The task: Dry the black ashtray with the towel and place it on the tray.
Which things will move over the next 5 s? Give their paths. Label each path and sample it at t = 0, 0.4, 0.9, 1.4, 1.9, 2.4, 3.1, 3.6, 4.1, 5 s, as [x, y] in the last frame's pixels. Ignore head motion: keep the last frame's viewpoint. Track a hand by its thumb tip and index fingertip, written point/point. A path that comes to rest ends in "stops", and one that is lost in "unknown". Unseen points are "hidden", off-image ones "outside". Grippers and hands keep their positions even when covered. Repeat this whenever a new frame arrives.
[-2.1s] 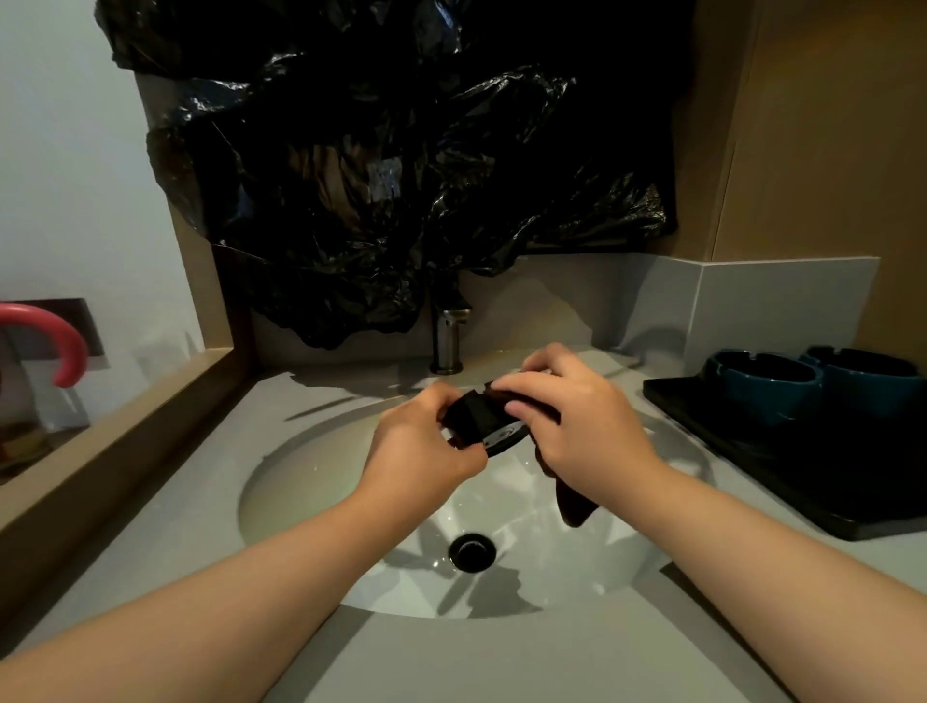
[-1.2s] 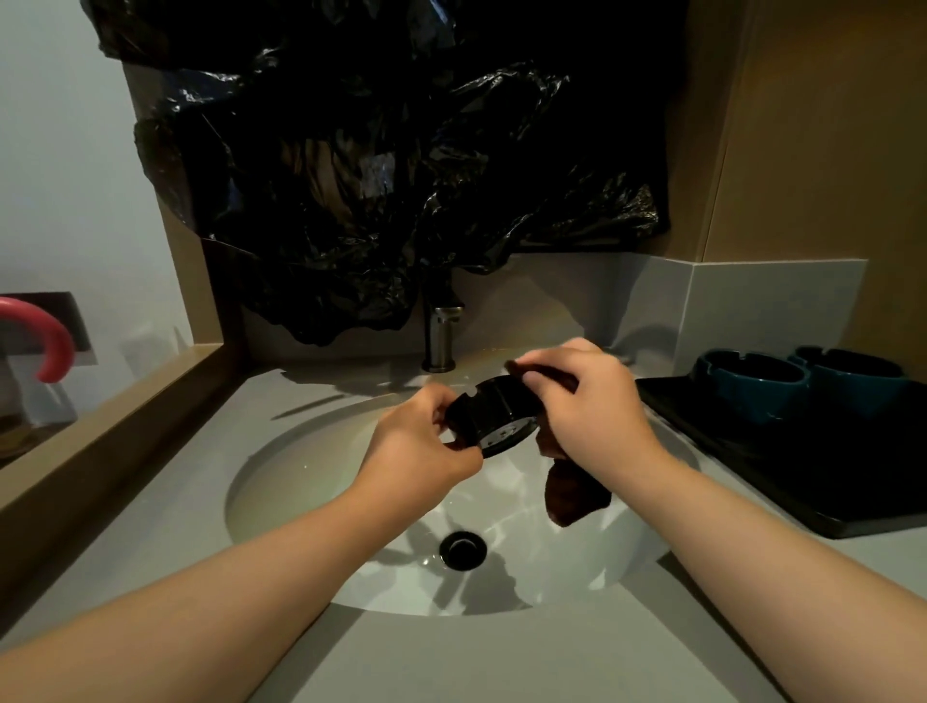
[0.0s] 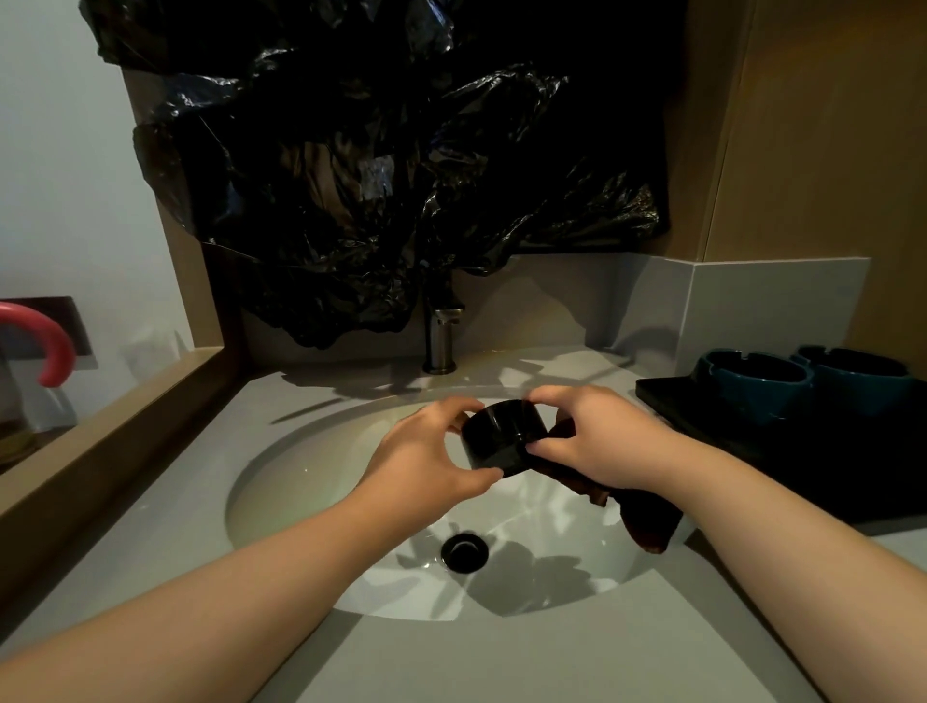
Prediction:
black ashtray: [504, 436] [486, 443] [478, 440] [487, 408] [455, 431] [480, 446] [485, 441] [483, 464] [468, 430] [452, 419]
brown towel: [630, 500] [618, 495] [554, 487] [559, 468] [592, 468] [556, 493] [553, 495] [560, 502] [568, 488] [562, 488]
left hand: [503, 465]/[486, 397] [480, 451]/[471, 419] [485, 452]/[479, 419] [481, 431]/[468, 400] [453, 418]/[440, 416] [457, 432]/[478, 431] [461, 434]/[480, 433] [458, 444]/[472, 447] [435, 432]/[447, 421] [420, 417]/[435, 406]
right hand: [526, 441]/[510, 402] [521, 439]/[516, 399] [485, 407]/[478, 391] [538, 368]/[522, 363] [541, 396]/[549, 417] [501, 413]/[500, 397] [506, 406]/[502, 401] [490, 421]/[473, 413] [511, 405]/[496, 399] [517, 411]/[507, 403]

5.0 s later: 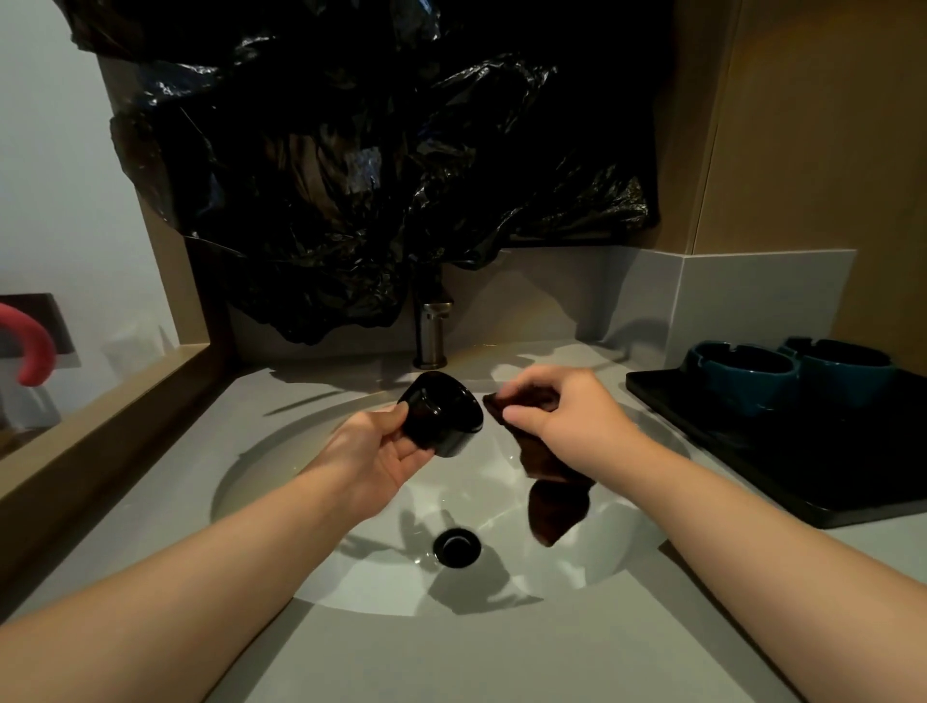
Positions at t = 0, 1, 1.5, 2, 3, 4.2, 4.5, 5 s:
black ashtray: [442, 415] [484, 436] [510, 441] [503, 471] [473, 449] [445, 430] [454, 443] [450, 458]
brown towel: [552, 481] [602, 486] [605, 497] [613, 502] [546, 505] [489, 478] [560, 510] [538, 524]
left hand: [409, 412]/[425, 401] [463, 445]/[472, 444] [483, 460]/[503, 440] [474, 432]/[481, 452] [462, 422]/[465, 439] [441, 377]/[480, 402] [446, 392]/[482, 425] [447, 405]/[472, 442]
right hand: [507, 405]/[497, 397] [548, 419]/[550, 420] [515, 418]/[527, 457] [510, 439]/[521, 464] [484, 433]/[511, 423] [466, 412]/[456, 398] [506, 450]/[449, 464] [489, 476]/[443, 471]

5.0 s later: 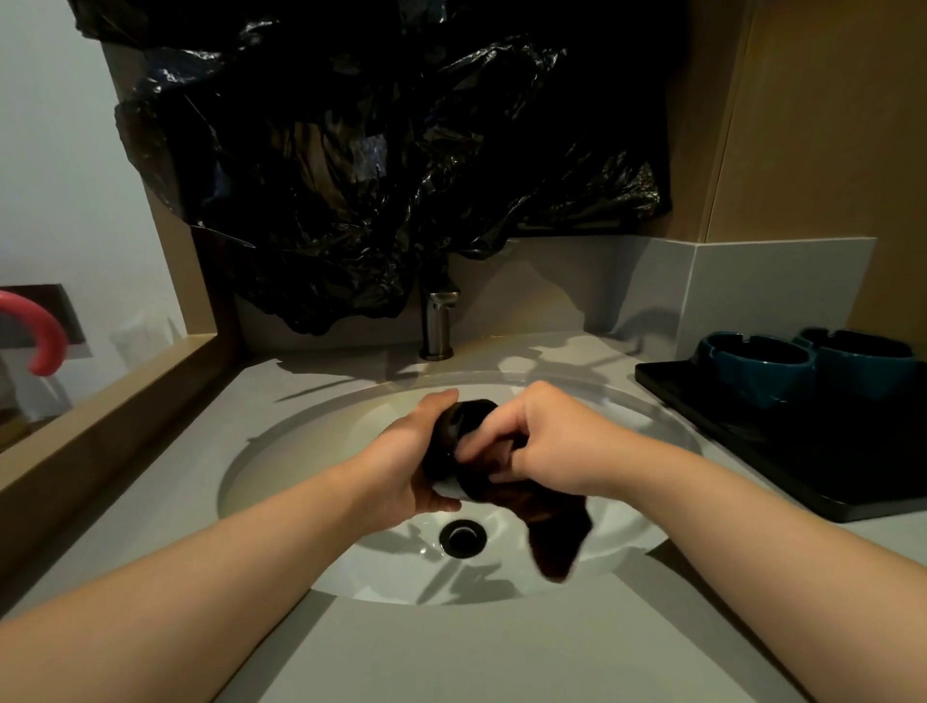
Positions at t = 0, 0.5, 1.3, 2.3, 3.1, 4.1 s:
black ashtray: [456, 448] [461, 461] [457, 458] [455, 440] [446, 433] [496, 427]
brown towel: [545, 515] [546, 501] [558, 535] [516, 492] [623, 490] [617, 485]
left hand: [452, 395]/[479, 432] [462, 424]/[487, 475] [447, 409]/[467, 450] [435, 395]/[467, 430] [419, 401]/[443, 423] [481, 443]/[488, 392]
right hand: [495, 466]/[448, 461] [506, 442]/[457, 447] [510, 463]/[471, 481] [483, 411]/[465, 388] [525, 427]/[503, 422] [517, 425]/[521, 436]

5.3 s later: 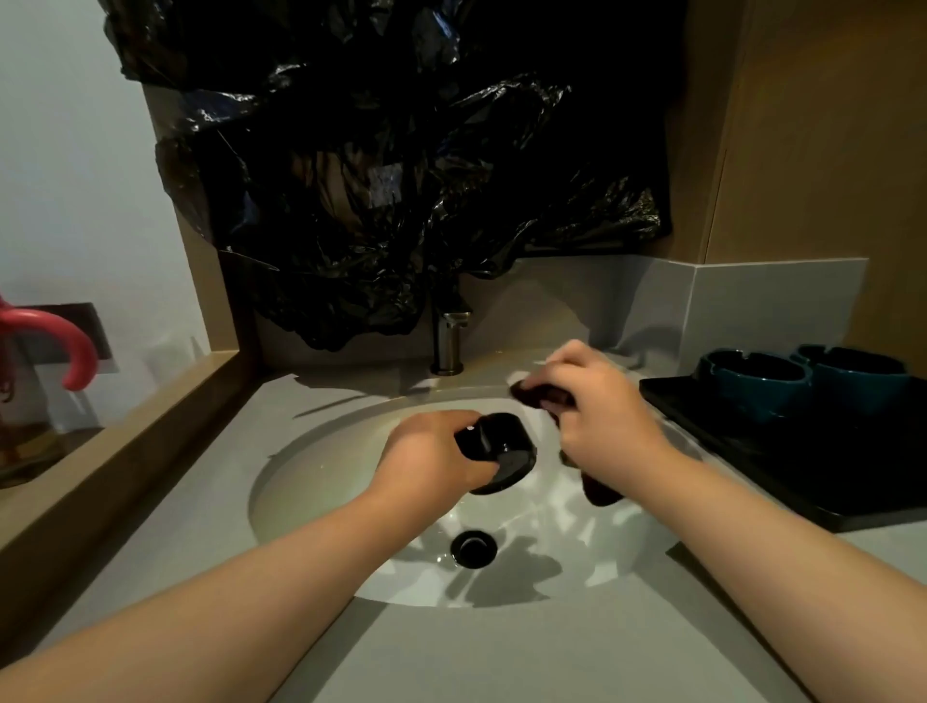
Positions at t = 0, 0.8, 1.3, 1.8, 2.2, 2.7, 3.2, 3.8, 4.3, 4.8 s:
black ashtray: [498, 451] [487, 440] [488, 430] [483, 424] [491, 427] [491, 429] [574, 432] [696, 438] [909, 416] [879, 436]
brown towel: [594, 478] [570, 506] [554, 495] [582, 471] [603, 477] [598, 476] [836, 586] [853, 603] stops
left hand: [497, 453]/[494, 430] [472, 405]/[471, 431] [475, 408]/[481, 417] [465, 401]/[467, 406] [472, 403]/[477, 408] [493, 425]/[484, 408] [576, 455]/[571, 412] [693, 465]/[692, 415] [752, 426]/[744, 393] [740, 436]/[714, 412]
right hand: [555, 401]/[518, 388] [521, 425]/[484, 416] [511, 398]/[508, 365] [539, 393]/[524, 381] [559, 401]/[526, 392] [563, 396]/[543, 393] [741, 474]/[707, 466] [726, 434]/[707, 413] [916, 412]/[926, 407] [878, 433]/[891, 418]

